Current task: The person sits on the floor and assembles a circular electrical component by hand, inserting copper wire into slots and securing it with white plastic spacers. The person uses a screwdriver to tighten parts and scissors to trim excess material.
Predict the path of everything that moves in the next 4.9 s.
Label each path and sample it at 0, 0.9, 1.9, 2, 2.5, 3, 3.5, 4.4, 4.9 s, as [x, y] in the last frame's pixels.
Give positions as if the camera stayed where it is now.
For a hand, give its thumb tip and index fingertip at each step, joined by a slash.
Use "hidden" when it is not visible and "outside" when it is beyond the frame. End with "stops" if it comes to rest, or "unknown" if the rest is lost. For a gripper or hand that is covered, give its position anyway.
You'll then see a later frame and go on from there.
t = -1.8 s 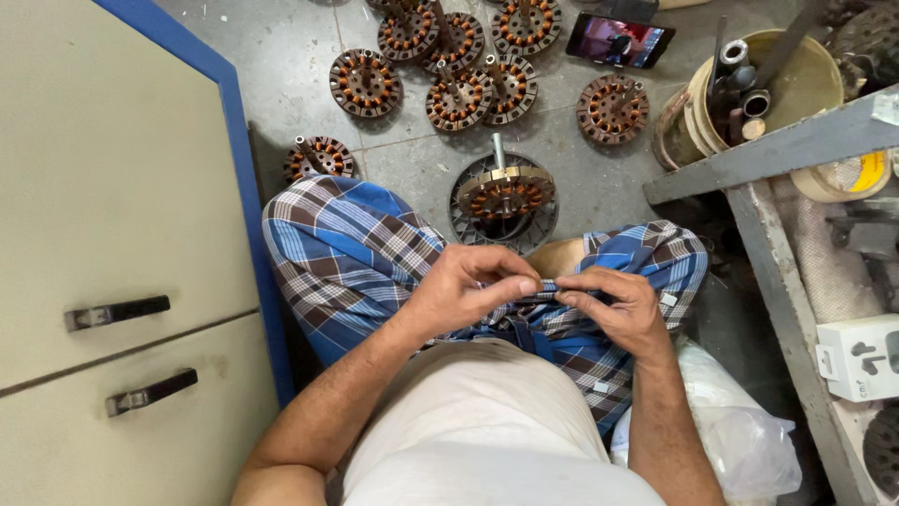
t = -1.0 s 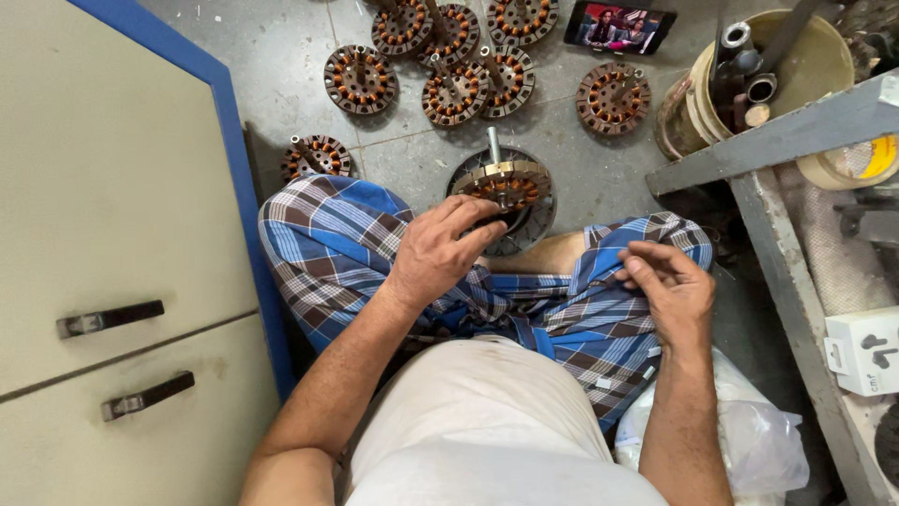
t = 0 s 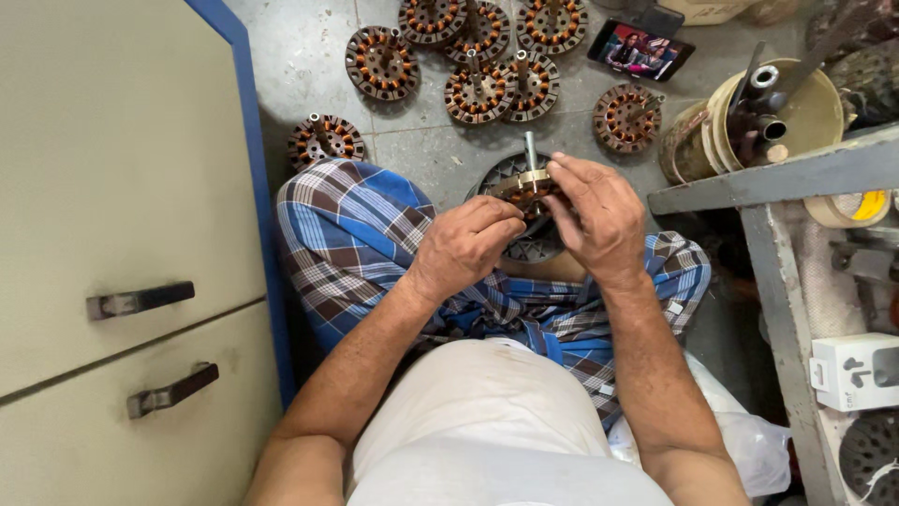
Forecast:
left hand: [510, 235]/[519, 225] [519, 240]/[522, 231] [524, 241]/[523, 231] [521, 233]/[520, 225] [521, 189]/[525, 169] [522, 206]/[526, 189] [520, 208]/[524, 189] [519, 191]/[523, 171] [552, 262]/[566, 248]
right hand: [547, 195]/[551, 161] [555, 201]/[567, 174] [553, 234]/[558, 223] [558, 235]/[563, 225] [574, 216]/[568, 204] [550, 222]/[552, 218] [544, 222]/[545, 220] [552, 256]/[553, 250] [567, 273]/[572, 267]

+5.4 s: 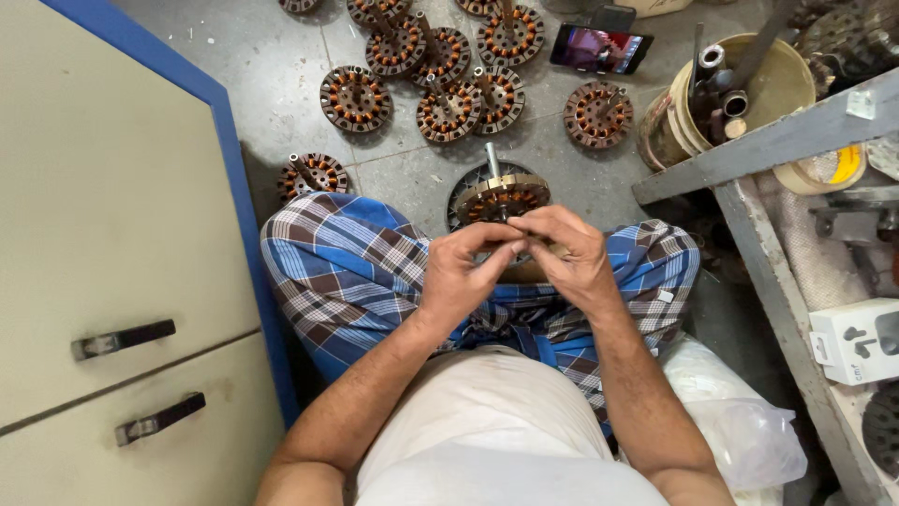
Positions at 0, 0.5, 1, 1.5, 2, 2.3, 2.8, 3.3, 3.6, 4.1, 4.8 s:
left hand: [514, 250]/[515, 236] [519, 250]/[520, 239] [514, 233]/[513, 205] [501, 223]/[499, 204] [502, 221]/[498, 198] [499, 220]/[495, 198] [493, 226]/[494, 200] [485, 189]/[484, 161] [498, 233]/[499, 216] [525, 250]/[518, 240] [534, 272]/[536, 263]
right hand: [526, 240]/[519, 220] [526, 241]/[522, 227] [533, 222]/[535, 215] [519, 174]/[522, 171] [518, 167]/[525, 160] [507, 155]/[512, 146] [490, 158]/[490, 147] [509, 115]/[512, 107] [538, 206]/[548, 201] [538, 248]/[543, 244] [686, 297]/[696, 288]

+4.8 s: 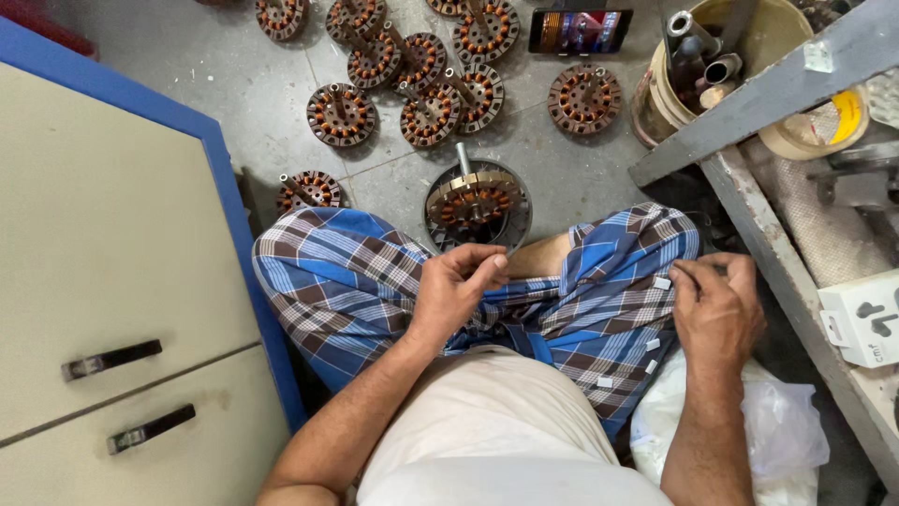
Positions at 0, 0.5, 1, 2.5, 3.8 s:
left hand: [500, 259]/[504, 251] [508, 309]/[506, 298] [481, 264]/[482, 255] [459, 223]/[464, 214] [433, 203]/[428, 195]
right hand: [669, 272]/[679, 261] [529, 278]/[507, 260] [556, 291]/[554, 277] [596, 300]/[597, 284] [537, 243]/[545, 227]

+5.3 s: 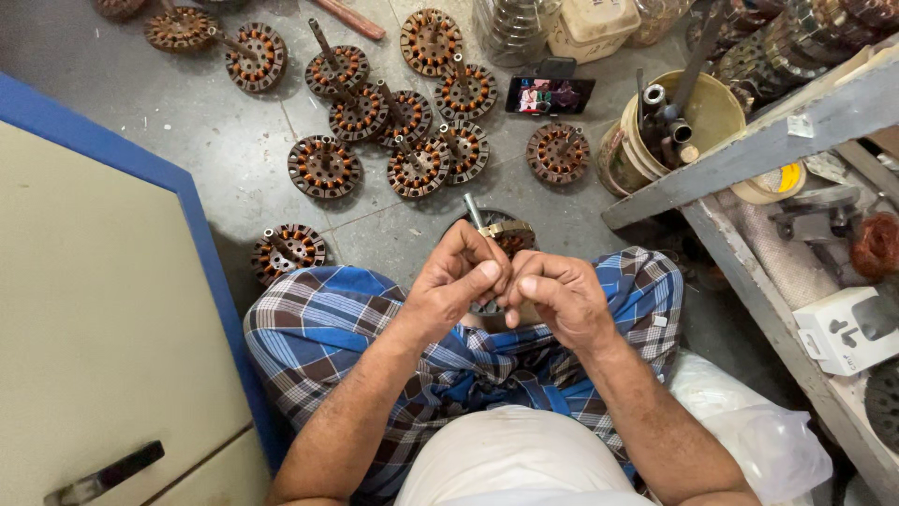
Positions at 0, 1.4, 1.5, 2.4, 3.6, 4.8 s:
left hand: [493, 263]/[484, 265] [541, 338]/[539, 323] [542, 341]/[539, 328] [518, 324]/[517, 320] [504, 262]/[514, 258] [508, 264]/[505, 244]
right hand: [530, 281]/[518, 298] [552, 341]/[555, 322] [553, 345]/[556, 325] [592, 351]/[593, 330] [588, 292]/[596, 266] [523, 263]/[525, 256]

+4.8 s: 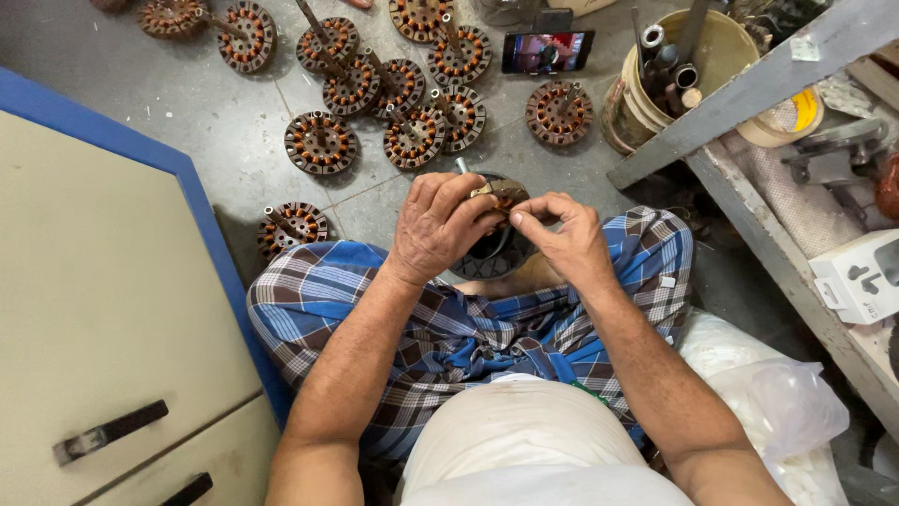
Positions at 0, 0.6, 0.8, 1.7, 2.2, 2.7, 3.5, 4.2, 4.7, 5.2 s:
left hand: [496, 219]/[490, 196] [489, 223]/[506, 206] [490, 225]/[505, 209] stops

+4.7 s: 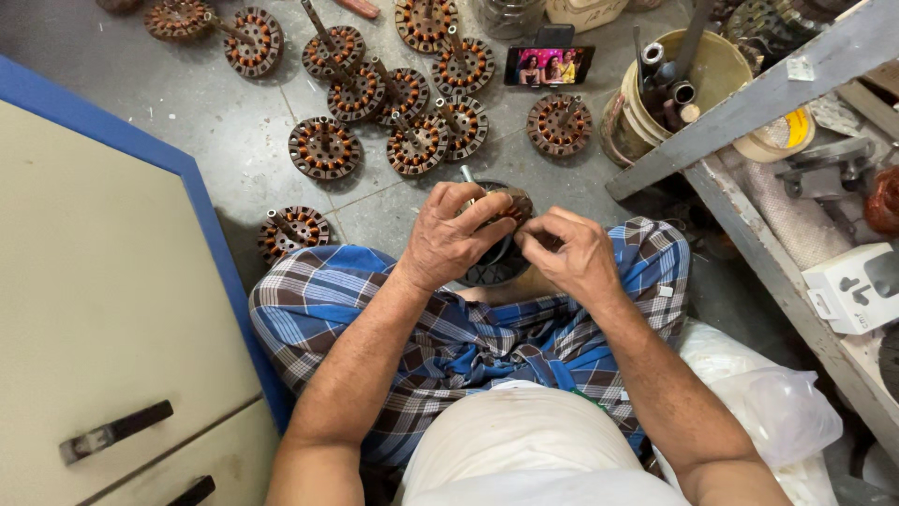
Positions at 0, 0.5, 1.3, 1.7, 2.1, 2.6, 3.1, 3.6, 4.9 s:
right hand: [523, 237]/[527, 230] [525, 228]/[528, 222] [524, 238]/[528, 231] [523, 236]/[526, 228] [527, 234]/[529, 228] [523, 238]/[528, 233] [525, 236]/[526, 225] [520, 236]/[523, 229] [481, 177]/[488, 167]

